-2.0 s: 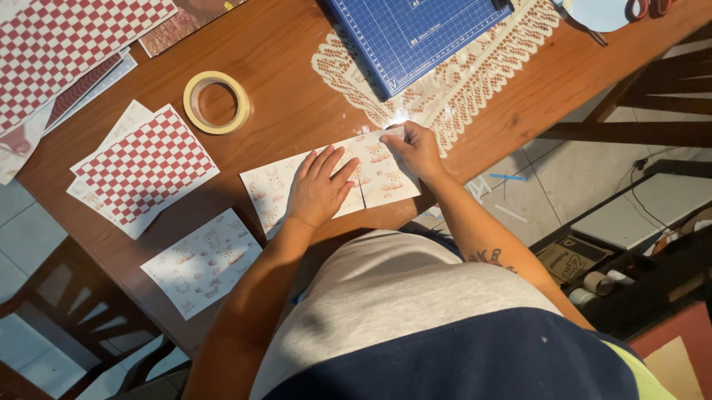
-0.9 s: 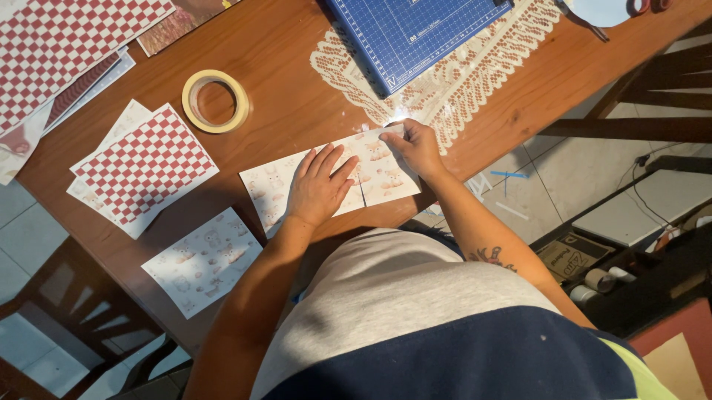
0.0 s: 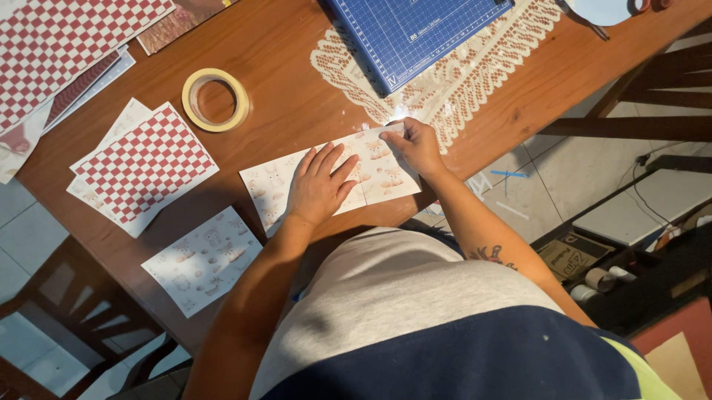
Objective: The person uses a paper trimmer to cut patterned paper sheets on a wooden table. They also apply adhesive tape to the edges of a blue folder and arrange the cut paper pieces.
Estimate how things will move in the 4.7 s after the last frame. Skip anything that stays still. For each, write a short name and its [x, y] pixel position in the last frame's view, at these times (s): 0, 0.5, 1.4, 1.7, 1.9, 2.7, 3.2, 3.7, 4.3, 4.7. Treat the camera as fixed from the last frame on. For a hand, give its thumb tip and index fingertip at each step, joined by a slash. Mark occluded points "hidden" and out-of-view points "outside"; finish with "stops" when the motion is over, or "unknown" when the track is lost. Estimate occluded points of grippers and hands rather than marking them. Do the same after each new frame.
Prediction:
left hand: [359, 179]/[359, 156] [362, 182]/[359, 156] [362, 181]/[359, 156] [361, 181]/[360, 155] [362, 181]/[359, 155] [369, 181]/[358, 156] [372, 193]/[357, 156] [372, 200]/[357, 154] [367, 202]/[357, 153] [368, 203]/[339, 142]
right hand: [383, 133]/[389, 129] [382, 132]/[387, 128] [393, 149]/[404, 152] [394, 171]/[403, 169] [396, 170]/[405, 169] [395, 170]/[405, 169] [395, 169]/[407, 168] [394, 169]/[406, 168] [372, 202]/[363, 180] [357, 173]/[352, 139]

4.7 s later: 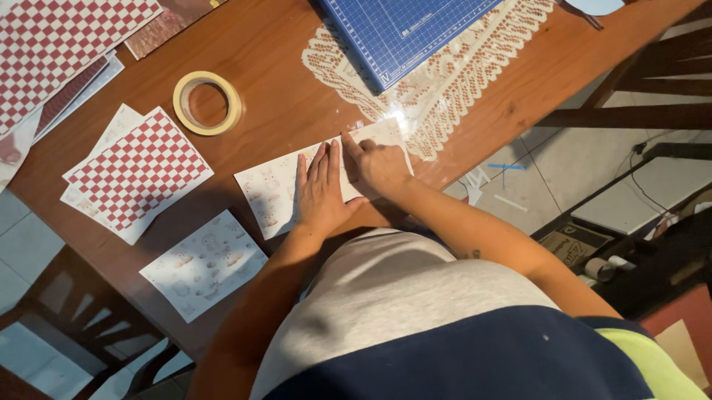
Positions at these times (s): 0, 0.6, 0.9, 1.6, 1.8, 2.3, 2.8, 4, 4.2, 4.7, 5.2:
long animal-print paper strip: [325, 178] [325, 178] [325, 178] [325, 178] [325, 178] [325, 178] [325, 178] [325, 178] [325, 178] [335, 181] [294, 203]
small animal-print paper sheet: [202, 266] [202, 266] [202, 266] [202, 266] [202, 266] [202, 266] [210, 269] [207, 270] [206, 272] [200, 280] [136, 273]
left hand: [366, 203]/[334, 142] [364, 208]/[351, 146] [367, 210]/[351, 144] [368, 156]/[362, 121] [356, 128]/[340, 87] [198, 208]/[176, 202] [202, 268]/[157, 290] [196, 276]/[158, 293] [197, 280]/[151, 296] [194, 277]/[155, 302] [101, 308]/[103, 309]
right hand: [354, 172]/[347, 139] [385, 212]/[366, 190] [390, 220]/[371, 198] [390, 218]/[369, 200] [392, 217]/[370, 200] [414, 184]/[426, 159] [386, 194]/[398, 151] [385, 193]/[407, 139] [382, 194]/[414, 135] [384, 196]/[411, 139] [343, 208]/[369, 149]

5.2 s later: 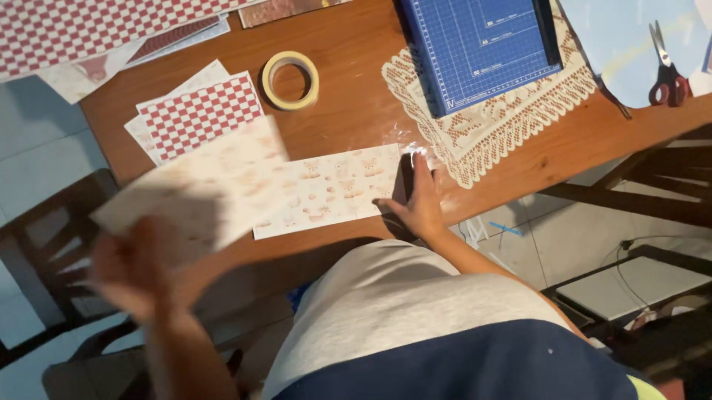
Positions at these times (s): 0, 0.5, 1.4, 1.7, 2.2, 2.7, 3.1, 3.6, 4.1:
small animal-print paper sheet: [198, 194] [410, 185] [450, 163] [451, 163] [454, 163] [431, 158] [400, 175] [376, 175] [349, 184]
left hand: [144, 223]/[145, 225] [367, 180]/[357, 193] [381, 195]/[386, 180] [381, 195]/[387, 180] [381, 196]/[387, 180] [388, 193]/[372, 158] [352, 186]/[337, 174] [322, 187]/[316, 185] [300, 196]/[298, 197]
right hand: [379, 202]/[418, 155] [475, 159]/[447, 162] [473, 176]/[477, 177] [474, 175]/[478, 176] [478, 175]/[481, 177] [457, 178]/[459, 177] [421, 194]/[422, 191] [413, 192]/[410, 191] [389, 196]/[389, 197]

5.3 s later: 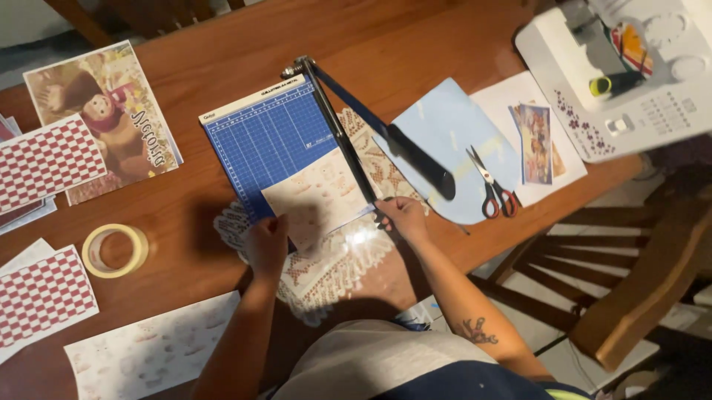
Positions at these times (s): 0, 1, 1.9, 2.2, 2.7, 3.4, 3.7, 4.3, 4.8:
small animal-print paper sheet: [318, 199] [305, 173] [300, 172] stops
left hand: [284, 217]/[284, 231] [351, 195]/[338, 164] [345, 190]/[334, 160] [344, 190]/[332, 160] [343, 191]/[331, 161] [322, 170]/[304, 143] stops
right hand: [377, 201]/[384, 211] [358, 147]/[366, 155] [339, 122]/[342, 126] stops

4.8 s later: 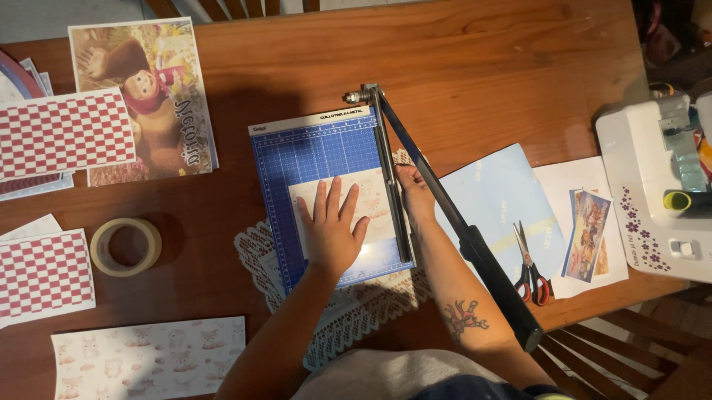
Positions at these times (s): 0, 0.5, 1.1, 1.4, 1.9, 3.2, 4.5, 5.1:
right hand: [397, 166]/[398, 171] [400, 174]/[401, 178] [519, 224]/[494, 198] [483, 326]/[483, 271] [492, 319]/[470, 299] [403, 206]/[404, 205] [401, 203]/[399, 205] [399, 206]/[398, 209]

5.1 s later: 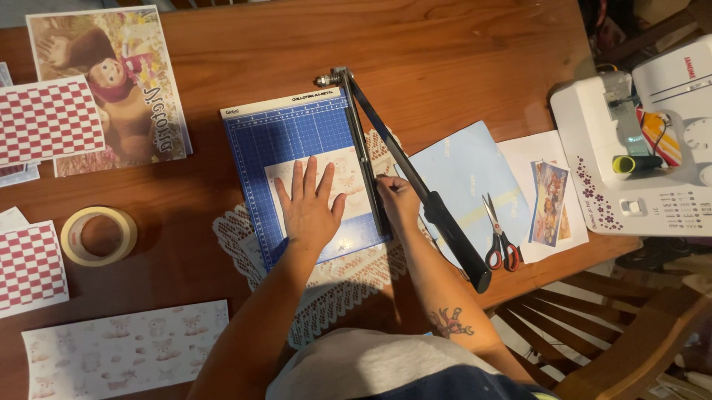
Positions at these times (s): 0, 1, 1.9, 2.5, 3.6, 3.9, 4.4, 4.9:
long animal-print paper strip: [127, 351] [127, 351] [127, 351] [127, 351] [127, 351] [127, 351] [127, 351] [156, 338]
small animal-print paper sheet: [318, 191] [318, 190] [318, 190] [320, 190] [317, 188] [317, 187] [331, 183] [331, 183]
left hand: [345, 195]/[331, 165] [347, 195]/[332, 164] [346, 194]/[331, 164] [348, 194]/[334, 164] [344, 193]/[330, 162] [345, 192]/[330, 162] [309, 232]/[289, 208] [98, 371]/outside
right hand: [376, 182]/[376, 185] [376, 183]/[376, 185] [375, 183]/[375, 185] [448, 263]/[445, 210] [381, 185]/[380, 183] [377, 185]/[387, 171] [386, 262]/[382, 246] [307, 327]/[300, 321]

